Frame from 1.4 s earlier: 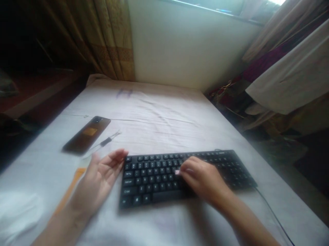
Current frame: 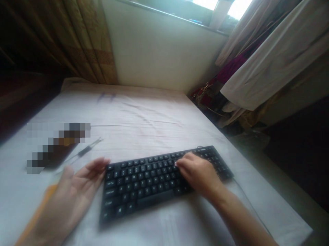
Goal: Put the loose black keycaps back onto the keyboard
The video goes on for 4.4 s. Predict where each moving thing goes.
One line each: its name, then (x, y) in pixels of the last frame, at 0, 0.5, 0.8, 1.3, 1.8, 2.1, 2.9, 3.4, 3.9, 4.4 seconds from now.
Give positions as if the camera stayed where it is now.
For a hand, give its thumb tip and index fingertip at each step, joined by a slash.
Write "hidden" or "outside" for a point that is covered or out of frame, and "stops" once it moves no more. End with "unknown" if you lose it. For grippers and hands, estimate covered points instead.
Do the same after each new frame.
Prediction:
small white cleaning wad: (176, 164) (181, 175) (180, 180) (182, 184) (184, 193) (180, 174) (175, 171) (176, 180) (177, 187) (162, 164)
right hand: (180, 164)/(177, 167) (188, 175)/(181, 177) (188, 181)/(181, 182) (190, 186)/(184, 190) (193, 196)/(192, 205) (186, 176)/(180, 178) (180, 175)/(175, 177) (183, 182)/(177, 185) (184, 189)/(179, 194) (167, 165)/(163, 168)

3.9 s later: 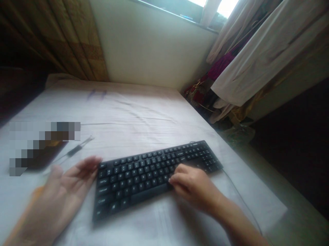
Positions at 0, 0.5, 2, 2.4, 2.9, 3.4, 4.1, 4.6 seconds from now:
small white cleaning wad: (170, 180) (156, 160) (162, 176) (164, 183) (152, 167) (155, 177) (149, 165) (133, 173)
right hand: (177, 182)/(172, 187) (160, 160)/(156, 164) (169, 177)/(163, 181) (172, 183)/(169, 190) (156, 169)/(153, 173) (161, 177)/(156, 181) (154, 166)/(151, 170) (135, 171)/(134, 177)

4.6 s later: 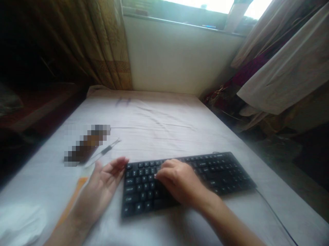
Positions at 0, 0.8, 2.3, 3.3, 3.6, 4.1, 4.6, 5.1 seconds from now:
small white cleaning wad: (156, 176) (124, 181) (154, 191) (150, 182) hidden hidden hidden hidden
right hand: (158, 175)/(157, 181) (129, 182)/(126, 185) (160, 191)/(154, 194) (156, 185)/(150, 189) (154, 181)/(152, 186) (151, 171)/(149, 176) (150, 177)/(149, 182) (141, 174)/(142, 178)

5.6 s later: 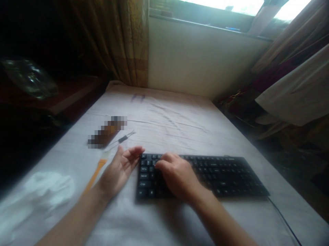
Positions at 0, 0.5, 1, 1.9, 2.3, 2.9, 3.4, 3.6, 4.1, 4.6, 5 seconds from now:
small white cleaning wad: (156, 166) (155, 172) (149, 174) (187, 192) (181, 195) (200, 169) (180, 161) (179, 160) (180, 165) (178, 172) (180, 173)
left hand: (120, 146)/(139, 148) (121, 145)/(139, 148) (122, 144)/(139, 148) (190, 200)/(188, 198) (181, 198)/(179, 201) (143, 193)/(142, 160) (143, 192)/(140, 162) (144, 193)/(142, 163) (146, 195)/(143, 164) stops
right hand: (162, 166)/(157, 168) (160, 171)/(158, 176) (155, 173)/(152, 177) (192, 196)/(192, 198) (190, 201)/(184, 207) (206, 173)/(200, 171) (184, 162)/(180, 165) (183, 162)/(179, 164) (184, 166)/(180, 168) (184, 173)/(180, 176) (186, 174)/(181, 178)

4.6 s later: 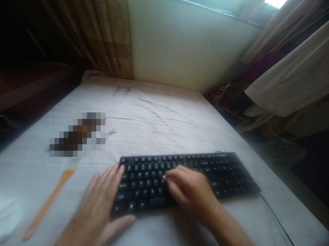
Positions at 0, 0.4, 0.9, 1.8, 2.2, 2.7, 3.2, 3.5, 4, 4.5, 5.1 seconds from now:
small white cleaning wad: (164, 178) (167, 178) (170, 186) (160, 167) (159, 167) (157, 173) (160, 181) (160, 186) (165, 193) (160, 168) (154, 169)
right hand: (171, 179)/(166, 182) (173, 180)/(169, 184) (178, 186)/(173, 192) (167, 168)/(162, 170) (166, 169)/(160, 171) (163, 175)/(158, 178) (168, 182)/(162, 186) (169, 188)/(164, 193) (173, 194)/(170, 202) (166, 169)/(161, 172) (159, 171)/(154, 172)

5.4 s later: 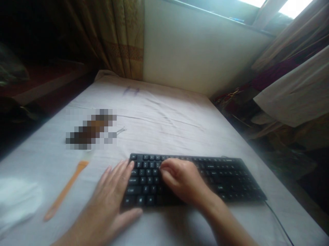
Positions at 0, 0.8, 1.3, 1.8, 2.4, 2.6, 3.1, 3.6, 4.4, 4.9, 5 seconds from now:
small white cleaning wad: (160, 168) (161, 181) (159, 184) (157, 195) (157, 179) (156, 163) (152, 169) (152, 172) (145, 171) (160, 171) (157, 177)
right hand: (165, 171)/(160, 172) (168, 183)/(162, 187) (167, 188)/(161, 193) (165, 199)/(161, 208) (165, 181)/(158, 184) (161, 166)/(156, 166) (159, 171)/(153, 174) (158, 173)/(152, 177) (152, 173)/(147, 175) (166, 173)/(160, 174) (164, 178)/(159, 179)

